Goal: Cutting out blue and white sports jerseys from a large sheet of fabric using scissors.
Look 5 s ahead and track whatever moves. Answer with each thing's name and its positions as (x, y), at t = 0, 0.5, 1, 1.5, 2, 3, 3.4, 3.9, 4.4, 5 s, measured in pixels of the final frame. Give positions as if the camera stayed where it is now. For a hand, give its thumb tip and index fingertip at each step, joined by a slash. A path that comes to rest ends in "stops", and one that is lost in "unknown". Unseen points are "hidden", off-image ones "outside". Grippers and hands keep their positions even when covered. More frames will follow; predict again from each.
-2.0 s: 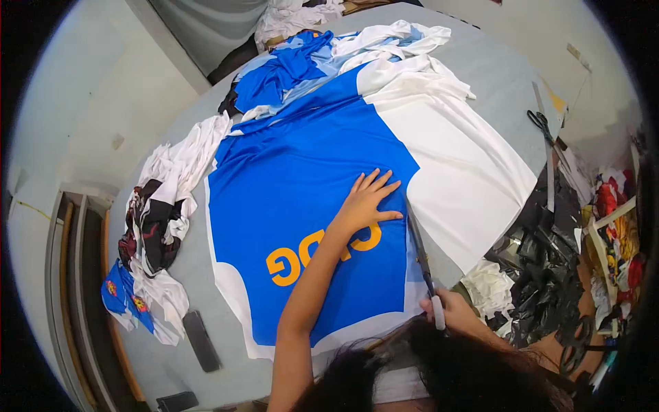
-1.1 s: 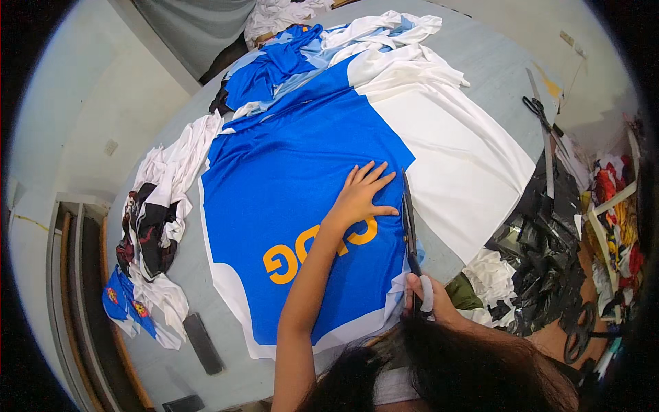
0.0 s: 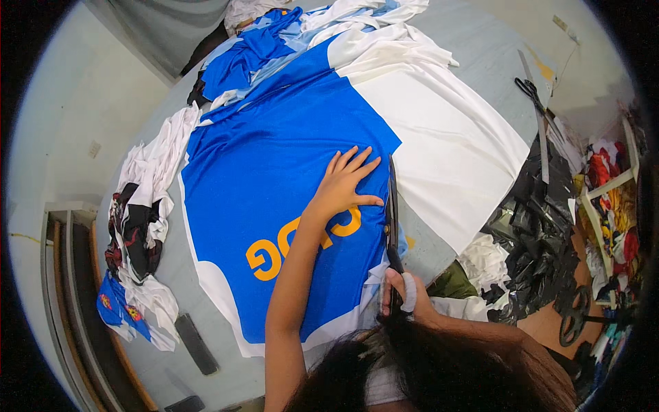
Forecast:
large black scissors with white-wrapped handle: (393, 243) (392, 245) (388, 245) (378, 242) (372, 242) (357, 230) (358, 220) (359, 210) (359, 201) (361, 201)
right hand: (388, 270)/(386, 283) (387, 274)/(386, 285) (378, 277)/(378, 285) (363, 274)/(363, 280) (357, 275)/(354, 282) (339, 258)/(330, 282) (340, 246)/(324, 272) (332, 237)/(323, 258) (338, 223)/(326, 242) (335, 226)/(326, 246)

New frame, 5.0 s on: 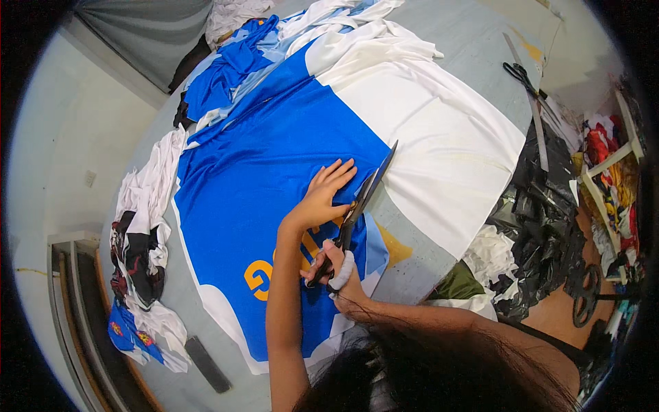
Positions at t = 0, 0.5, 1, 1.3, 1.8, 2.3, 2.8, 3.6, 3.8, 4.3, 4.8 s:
large black scissors with white-wrapped handle: (353, 213) (353, 214) (356, 211) (354, 209) (352, 211) (351, 210) (348, 211) (373, 248) (402, 253) (464, 239) (515, 163)
blue and white CIDG jersey fabric sheet: (306, 183) (305, 184) (307, 182) (305, 183) (305, 183) (305, 182) (306, 182) (305, 177) (308, 173) (312, 161) (317, 161)
right hand: (329, 242)/(322, 262) (330, 241)/(324, 256) (332, 238)/(325, 257) (332, 235)/(325, 249) (326, 246)/(323, 251) (326, 243)/(322, 251) (328, 241)/(322, 249) (365, 279)/(360, 296) (408, 299)/(404, 313) (475, 290)/(470, 289) (505, 220)/(514, 210)

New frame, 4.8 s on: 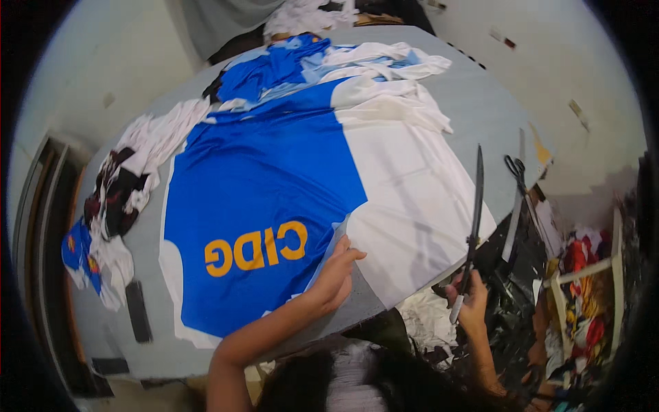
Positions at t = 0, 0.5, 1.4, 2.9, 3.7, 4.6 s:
large black scissors with white-wrapped handle: (473, 242) (449, 241) (444, 192) (426, 313) (381, 310) (377, 309)
blue and white CIDG jersey fabric sheet: (301, 180) (290, 192) (285, 189) (322, 203) hidden (322, 204)
left hand: (365, 252)/(349, 234) (363, 228)/(364, 219) (248, 165)/(242, 155) (383, 245)/(399, 209) unknown
right hand: (447, 289)/(458, 282) (460, 291)/(463, 279) (434, 229)/(430, 234) (421, 363)/(426, 357) (354, 347)/(356, 357) (351, 338)/(355, 351)

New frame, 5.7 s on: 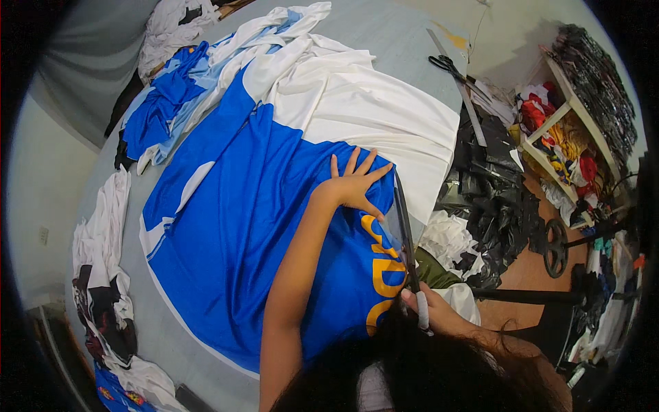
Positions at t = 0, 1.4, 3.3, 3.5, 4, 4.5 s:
large black scissors with white-wrapped handle: (409, 252) (399, 251) (391, 228) (396, 226) (448, 213) (452, 214)
blue and white CIDG jersey fabric sheet: (293, 187) hidden hidden (293, 187) (292, 191) (306, 197)
right hand: (403, 293)/(413, 303) (390, 288)/(391, 300) (382, 268)/(377, 277) (392, 267)/(387, 285) (477, 255)/(484, 246) (488, 244)/(483, 244)

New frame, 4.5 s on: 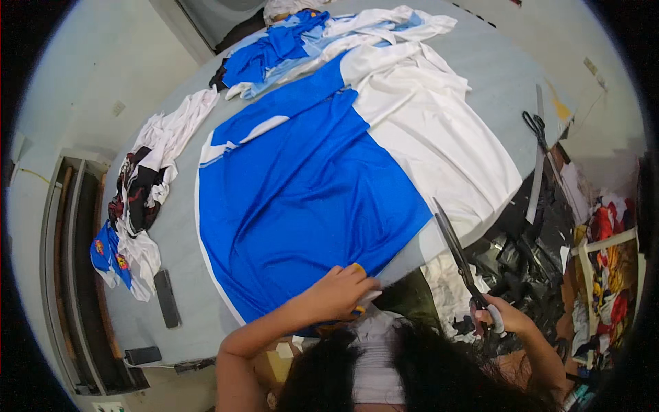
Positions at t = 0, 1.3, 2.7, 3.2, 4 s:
large black scissors with white-wrapped handle: (463, 268) (455, 267) (448, 261) (444, 256) (440, 252)
left hand: (363, 298)/(376, 279) (418, 238)/(401, 189) unknown
right hand: (475, 315)/(474, 313) (462, 315)/(472, 313) (450, 305)/(461, 313) (443, 300)/(457, 309) (437, 292)/(454, 300)

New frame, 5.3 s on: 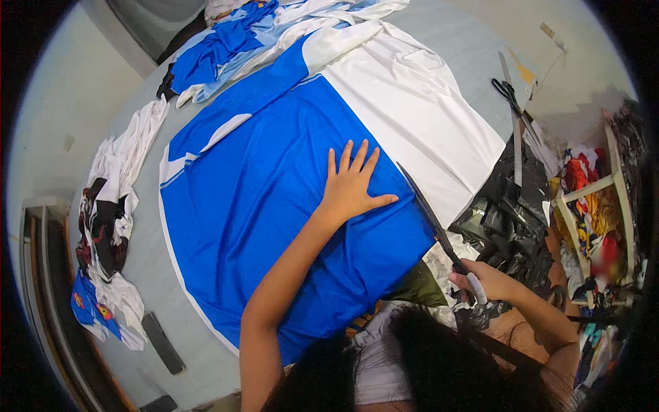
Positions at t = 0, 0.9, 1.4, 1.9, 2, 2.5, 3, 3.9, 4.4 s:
large black scissors with white-wrapped handle: (440, 233) (432, 217) (427, 209) (419, 194) (417, 192) (407, 177) (395, 157) (370, 123) (367, 117)
blue and white CIDG jersey fabric sheet: (324, 185) (320, 185) hidden hidden hidden hidden (317, 190) (313, 193) hidden
right hand: (450, 276)/(459, 281) (440, 260)/(455, 265) (433, 251)/(448, 248) (421, 224)/(448, 247) (420, 223)/(447, 245) (406, 204)/(432, 228) (395, 184)/(419, 204) (373, 150)/(383, 160) (370, 143)/(378, 152)

